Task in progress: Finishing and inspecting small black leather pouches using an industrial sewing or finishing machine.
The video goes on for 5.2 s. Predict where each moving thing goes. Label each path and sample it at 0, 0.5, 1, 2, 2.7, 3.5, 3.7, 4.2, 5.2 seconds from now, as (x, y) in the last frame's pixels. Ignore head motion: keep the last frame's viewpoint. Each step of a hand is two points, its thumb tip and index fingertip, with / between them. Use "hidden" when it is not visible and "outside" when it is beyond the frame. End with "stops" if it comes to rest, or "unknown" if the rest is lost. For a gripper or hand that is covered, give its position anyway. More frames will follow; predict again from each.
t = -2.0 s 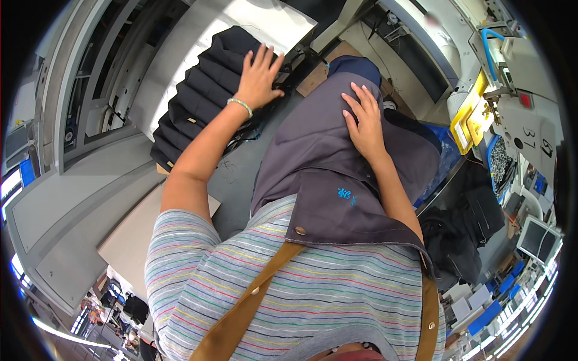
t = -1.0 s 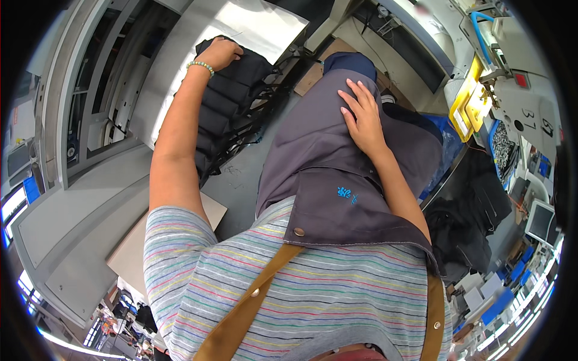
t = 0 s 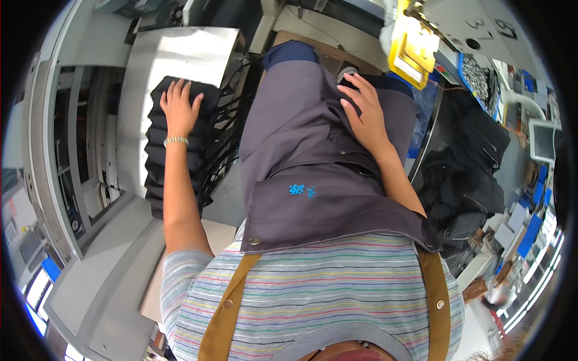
black zippered pouch with strap: hidden hidden hidden (471, 195) (392, 113) (385, 107) (369, 104) (332, 106) (298, 98)
brown cardboard piece: (165, 221) (165, 221) (165, 221) (165, 221) (165, 221) (169, 217) (168, 216) (169, 213) (183, 230)
left hand: (201, 96)/(189, 83) (203, 117)/(200, 99) (195, 94)/(186, 87) (176, 79)/(167, 78) (346, 91)/(361, 92) (175, 214)/(181, 207) (169, 207)/(174, 203) (166, 195)/(171, 202) (273, 85)/(267, 85)
right hand: (343, 103)/(340, 89) (372, 124)/(373, 115) (487, 174)/(488, 170) (499, 195)/(492, 201) (427, 116)/(417, 110) (409, 109)/(405, 115) (393, 97)/(391, 104) (348, 92)/(350, 100) (378, 134)/(377, 123)

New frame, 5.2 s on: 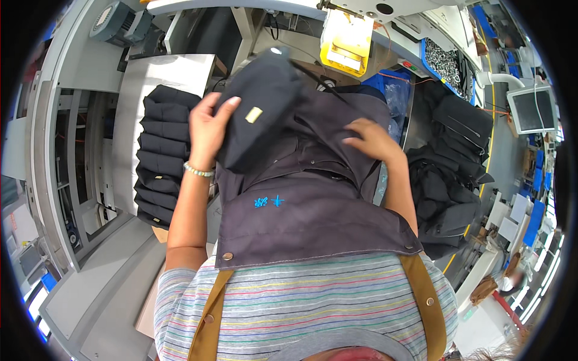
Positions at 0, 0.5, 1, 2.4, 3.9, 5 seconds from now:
black zippered pouch with strap: (260, 110) (270, 141) (290, 154) (191, 161) (269, 170) (332, 173)
left hand: (236, 101)/(232, 101) (269, 145)/(267, 135) (283, 132)/(254, 126) (163, 351)/(149, 275) (322, 163)/(295, 139) (325, 136)/(344, 152)
right hand: (348, 138)/(347, 127) (301, 139)/(298, 120) (296, 166)/(284, 165) (318, 79)/(325, 71) (262, 154)/(250, 151) (305, 125)/(301, 131)

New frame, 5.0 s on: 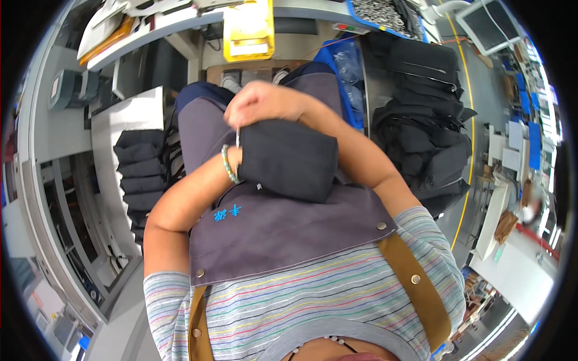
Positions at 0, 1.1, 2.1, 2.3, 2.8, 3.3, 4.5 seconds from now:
black zippered pouch with strap: (287, 161) (231, 162) (237, 146) (237, 145) (234, 145) (239, 146) (251, 150)
small metal D-ring: hidden hidden hidden hidden hidden (374, 18) (267, 94)
left hand: (272, 127)/(298, 135) (248, 132)/(228, 130) (238, 102)/(225, 117) (238, 100)/(224, 117) (233, 89)/(234, 109) (246, 90)/(247, 109) (263, 92)/(263, 93)
right hand: (236, 125)/(239, 132) (234, 168)/(236, 172) (410, 18)/(410, 15) (406, 19)/(402, 15) (373, 18)/(374, 17) (374, 19)/(375, 19) (279, 94)/(278, 86)

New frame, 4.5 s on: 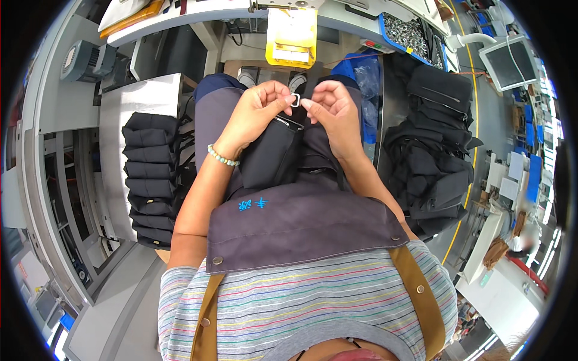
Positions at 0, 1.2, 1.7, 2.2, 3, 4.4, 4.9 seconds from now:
black zippered pouch with strap: (273, 153) (278, 149) (277, 147) (281, 150) (281, 125) (280, 121) (283, 138)
short black webbing strip: (318, 97) (317, 86) (319, 79) hidden hidden hidden hidden
small metal D-ring: (295, 100) (305, 87) (331, 75) hidden hidden hidden hidden
left hand: (292, 97)/(292, 99) (286, 88)/(286, 106) (278, 89)/(280, 107) (289, 105)/(290, 103) (288, 83)/(283, 53) (273, 78)/(275, 71) (276, 86)/(280, 90)
right hand: (307, 102)/(307, 94) (312, 89)/(310, 84) (337, 73)/(336, 63) outside (318, 8)/(313, 7) (313, 59)/(299, 45) (311, 52)/(295, 37)

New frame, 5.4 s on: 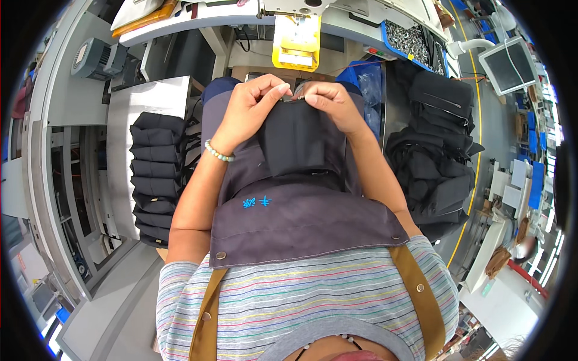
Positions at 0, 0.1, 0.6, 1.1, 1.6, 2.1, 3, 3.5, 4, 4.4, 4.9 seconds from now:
black zippered pouch with strap: (294, 135) (298, 136) (298, 144) (293, 142) (295, 150) (292, 129) (288, 102) (296, 70) (295, 74) stops
left hand: (282, 89)/(286, 98) (283, 94)/(287, 101) (291, 125)/(289, 121) (282, 118)/(277, 118) (282, 111)/(271, 118) (277, 99)/(270, 100) (272, 63)/(267, 59) (275, 36)/(272, 26) (272, 41)/(271, 36) (267, 45)/(267, 42) (270, 47)/(267, 39)
right hand: (304, 97)/(302, 104) (307, 97)/(310, 105) (304, 109)/(307, 114) (313, 118)/(314, 120) (325, 129)/(333, 125) (315, 105)/(322, 111) (317, 72)/(322, 82) (323, 44)/(315, 46) stops

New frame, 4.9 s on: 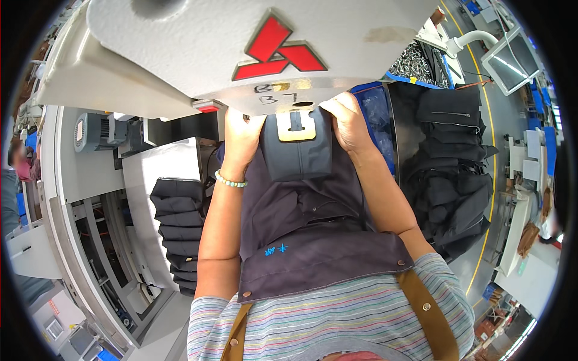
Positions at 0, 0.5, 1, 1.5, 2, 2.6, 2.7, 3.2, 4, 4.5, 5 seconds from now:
black zippered pouch with strap: (297, 144) (299, 144) (299, 137) (301, 139) (300, 139) (298, 135) (297, 134) (296, 133) (303, 157) (335, 89) (298, 145)
left hand: (267, 113)/(262, 103) (266, 112)/(262, 94) (267, 105)/(258, 89) (312, 153)/(285, 111) (311, 154)/(286, 110) (307, 153)/(284, 105) (306, 152)/(284, 104) (300, 151)/(274, 97) (259, 153)/(271, 150) (278, 137)/(270, 136) (243, 137)/(238, 140)
right hand: (320, 98)/(314, 105) (320, 96)/(315, 105) (318, 96)/(313, 102) (319, 92)/(315, 99) (321, 93)/(317, 99) (319, 89)/(311, 93) (317, 88)/(311, 92) (317, 86)/(310, 90) (307, 153)/(298, 145) (384, 92)/(349, 86) (332, 137)/(318, 136)

